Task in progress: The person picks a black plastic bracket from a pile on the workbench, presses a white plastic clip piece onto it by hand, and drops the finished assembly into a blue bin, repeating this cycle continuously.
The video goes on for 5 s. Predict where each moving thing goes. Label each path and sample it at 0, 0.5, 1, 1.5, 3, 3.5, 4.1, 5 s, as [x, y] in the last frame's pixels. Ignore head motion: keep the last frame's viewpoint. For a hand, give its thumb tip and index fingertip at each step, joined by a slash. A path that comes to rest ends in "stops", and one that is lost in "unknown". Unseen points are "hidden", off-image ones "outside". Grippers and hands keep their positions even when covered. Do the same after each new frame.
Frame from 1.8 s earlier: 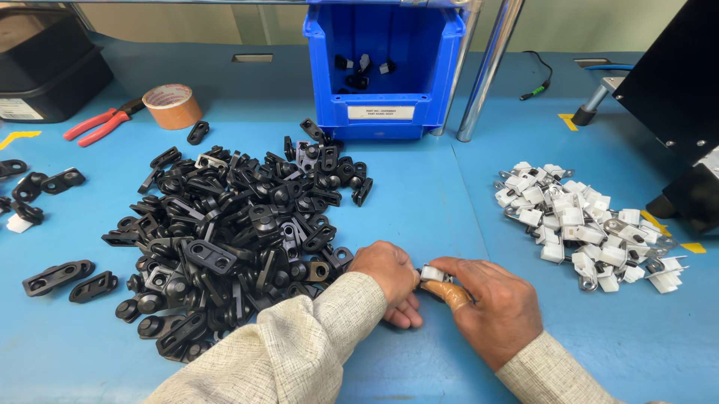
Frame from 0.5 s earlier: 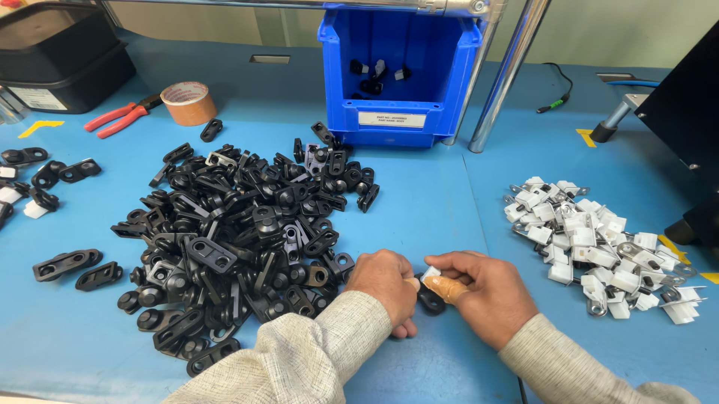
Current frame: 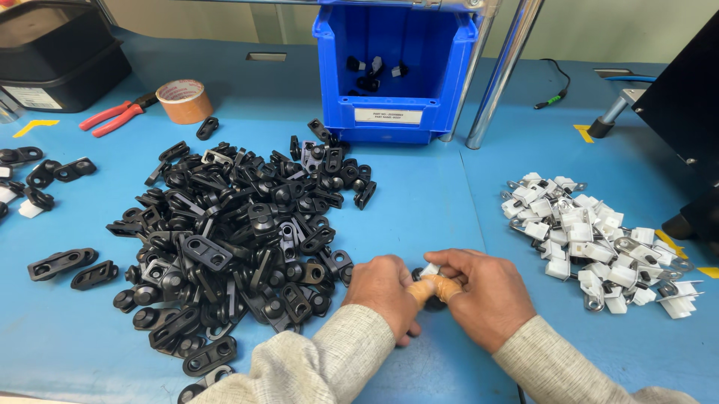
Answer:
black plastic bracket: [431, 296] [425, 293] [437, 273] [427, 267] [418, 283] [418, 276] [419, 283] [429, 278]
white plastic clip: [430, 270] [430, 270] [443, 253] [441, 256] [420, 286] [421, 280] [422, 286] [430, 284]
left hand: [424, 288]/[410, 297] [413, 276]/[412, 288] [431, 263]/[410, 246] [428, 276]/[430, 245] [428, 306]/[421, 271] [431, 297]/[424, 271] [434, 300]/[418, 275] [438, 292]/[422, 286]
right hand: [441, 284]/[430, 253] [429, 276]/[427, 258] [451, 273]/[445, 235] [446, 267]/[445, 253] [453, 303]/[444, 281] [448, 295]/[439, 288] [447, 290]/[438, 288] [457, 253]/[442, 266]

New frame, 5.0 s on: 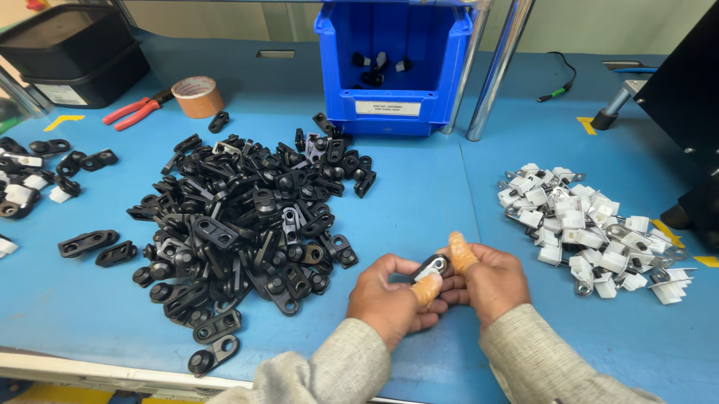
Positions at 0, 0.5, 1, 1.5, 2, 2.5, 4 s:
black plastic bracket: [429, 266] [435, 253] [439, 249] [440, 251] [448, 274] [442, 267] hidden
white plastic clip: [430, 272] [437, 259] [443, 251] [439, 253] [451, 279] [444, 269] hidden
left hand: [436, 279]/[422, 274] [441, 261]/[432, 262] [443, 253]/[438, 256] [437, 257]/[437, 264] [453, 279]/[444, 281] [445, 272]/[438, 277] [363, 262]/[356, 236]
right hand: [457, 242]/[442, 255] [467, 257]/[456, 249] [467, 262]/[458, 252] [459, 276]/[453, 264] [469, 265]/[466, 266] [466, 290]/[465, 260] [516, 302]/[526, 288]

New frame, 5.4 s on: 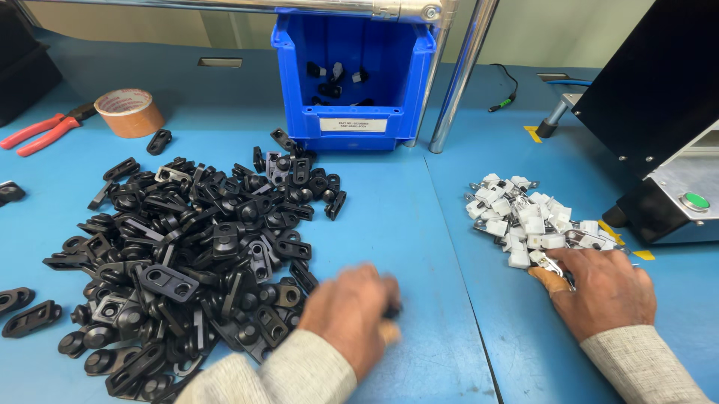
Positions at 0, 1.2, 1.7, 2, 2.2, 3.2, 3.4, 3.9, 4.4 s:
black plastic bracket: [392, 307] [416, 305] [417, 306] [418, 308] [412, 300] [414, 300] [411, 303] [407, 300] [406, 287]
white plastic clip: [548, 265] [446, 271] [426, 284] [426, 288] [420, 291] [418, 278] [416, 276] [411, 275] [416, 286]
left hand: [388, 313]/[388, 293] [406, 291]/[392, 294] [402, 296]/[393, 311] [404, 304]/[390, 312] [401, 298]/[395, 313] [407, 306]/[396, 313] [401, 288]/[397, 310] [404, 298]/[389, 284] [414, 304]/[408, 275]
right hand: [535, 276]/[553, 252] [449, 286]/[451, 261] [433, 304]/[433, 266] [442, 312]/[432, 269] [442, 312]/[428, 277] [425, 288]/[416, 271] [422, 287]/[414, 272] [414, 286]/[413, 259] [429, 279]/[423, 271]

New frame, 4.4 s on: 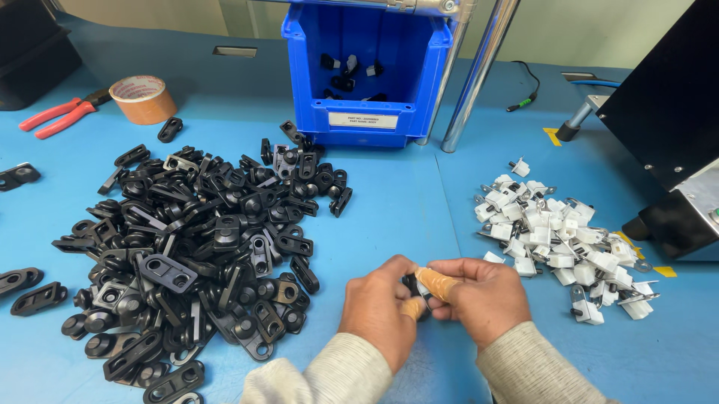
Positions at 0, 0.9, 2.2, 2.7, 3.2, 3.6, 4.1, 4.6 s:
black plastic bracket: [412, 287] [411, 299] [405, 289] [402, 291] [403, 287] [413, 287] [411, 266] [405, 265]
white plastic clip: [422, 286] [410, 291] [407, 289] [405, 294] [406, 291] [417, 293] [414, 270] [408, 269]
left hand: [419, 305]/[415, 274] [416, 309]/[409, 284] [422, 299]/[403, 280] [414, 299]/[406, 285] [414, 291]/[402, 288] [416, 296]/[405, 294] [408, 272]/[408, 276] [408, 273]/[405, 274]
right hand: [436, 280]/[431, 272] [434, 296]/[422, 285] [432, 288]/[421, 292] [427, 278]/[421, 286] [432, 260]/[419, 278] [430, 271]/[420, 275] [425, 267]/[419, 275] [426, 281]/[414, 273]

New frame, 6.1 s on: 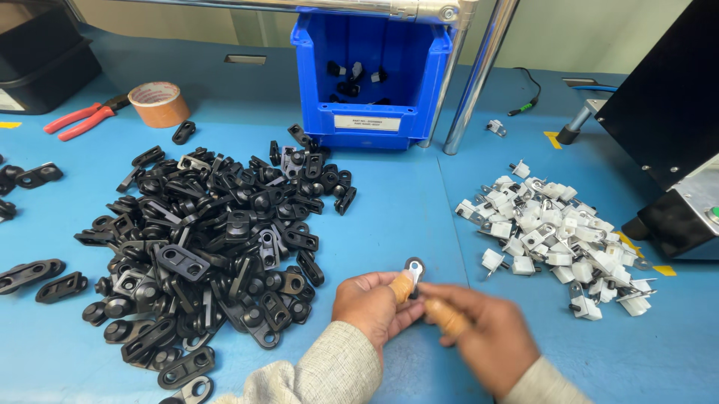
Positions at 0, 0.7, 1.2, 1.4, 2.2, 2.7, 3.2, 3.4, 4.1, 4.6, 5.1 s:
black plastic bracket: [345, 200] [345, 200] [345, 200] [345, 200] [346, 199] [359, 207] [398, 265] [399, 261] [401, 269] [422, 278] [422, 284]
white plastic clip: [492, 260] [492, 260] [492, 260] [492, 260] [491, 259] [504, 281] [440, 259] [439, 262] [440, 265] [450, 251] [427, 266]
left hand: [407, 275]/[409, 281] [414, 272]/[411, 278] [420, 294]/[402, 257] [404, 299]/[399, 278] [348, 219]/[338, 200] [352, 215]/[352, 203] [385, 259]/[401, 252] [392, 252]/[393, 233] [394, 261]/[384, 256] [409, 267]/[400, 269] [411, 280]/[397, 284]
right hand: [437, 300]/[426, 278] [435, 317]/[424, 283] [437, 279]/[430, 256] [427, 286]/[419, 270] [489, 268]/[496, 248] [491, 292]/[497, 274] [430, 272]/[436, 246] [422, 267]/[434, 253] [444, 280]/[443, 248] [452, 268]/[457, 241] [443, 288]/[434, 252]

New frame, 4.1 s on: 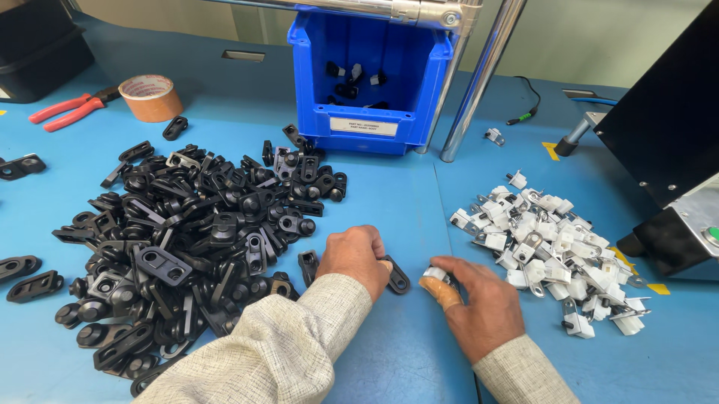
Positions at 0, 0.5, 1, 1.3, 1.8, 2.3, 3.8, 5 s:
black plastic bracket: [394, 276] [415, 286] [416, 292] [408, 289] [415, 289] [413, 288] [402, 293] [396, 288]
white plastic clip: [435, 274] [445, 259] [421, 274] [418, 283] [415, 271] [416, 266] [402, 286] [392, 288]
left hand: [387, 268]/[378, 262] [403, 275]/[394, 276] [404, 287]/[389, 291] [399, 273]/[401, 287] [399, 292]/[397, 291] [404, 272]/[400, 287] [410, 307]/[403, 277] [391, 301]/[385, 278]
right hand: [437, 289]/[438, 255] [446, 277]/[453, 250] [436, 297]/[429, 260] [429, 297]/[420, 269] [421, 286]/[417, 261] [424, 276]/[416, 258] [421, 289]/[414, 287] [414, 312]/[410, 293]

